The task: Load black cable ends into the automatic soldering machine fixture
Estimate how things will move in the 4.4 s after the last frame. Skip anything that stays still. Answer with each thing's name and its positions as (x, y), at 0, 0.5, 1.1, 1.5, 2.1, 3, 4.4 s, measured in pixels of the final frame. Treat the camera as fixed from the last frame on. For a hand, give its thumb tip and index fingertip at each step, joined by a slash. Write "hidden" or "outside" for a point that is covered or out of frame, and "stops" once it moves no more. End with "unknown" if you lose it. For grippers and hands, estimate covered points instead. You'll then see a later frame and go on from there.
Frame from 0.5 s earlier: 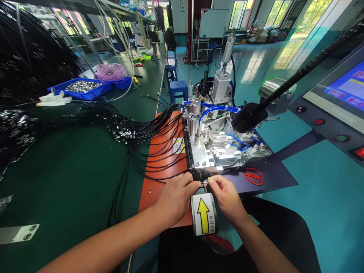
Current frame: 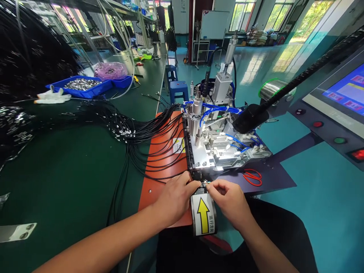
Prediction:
black cable with stripped end: (204, 184) (203, 184) (203, 183) (203, 184) (201, 184) (199, 185) (169, 175)
left hand: (194, 190)/(200, 187) (192, 189)/(200, 186) (192, 189)/(200, 186) (192, 189)/(200, 186) (194, 189)/(196, 190) (187, 197)/(192, 191) (119, 181)/(118, 181)
right hand: (207, 185)/(208, 194) (210, 183)/(210, 190) (211, 179)/(204, 180) (210, 181)/(207, 184) (210, 178)/(211, 187) unknown

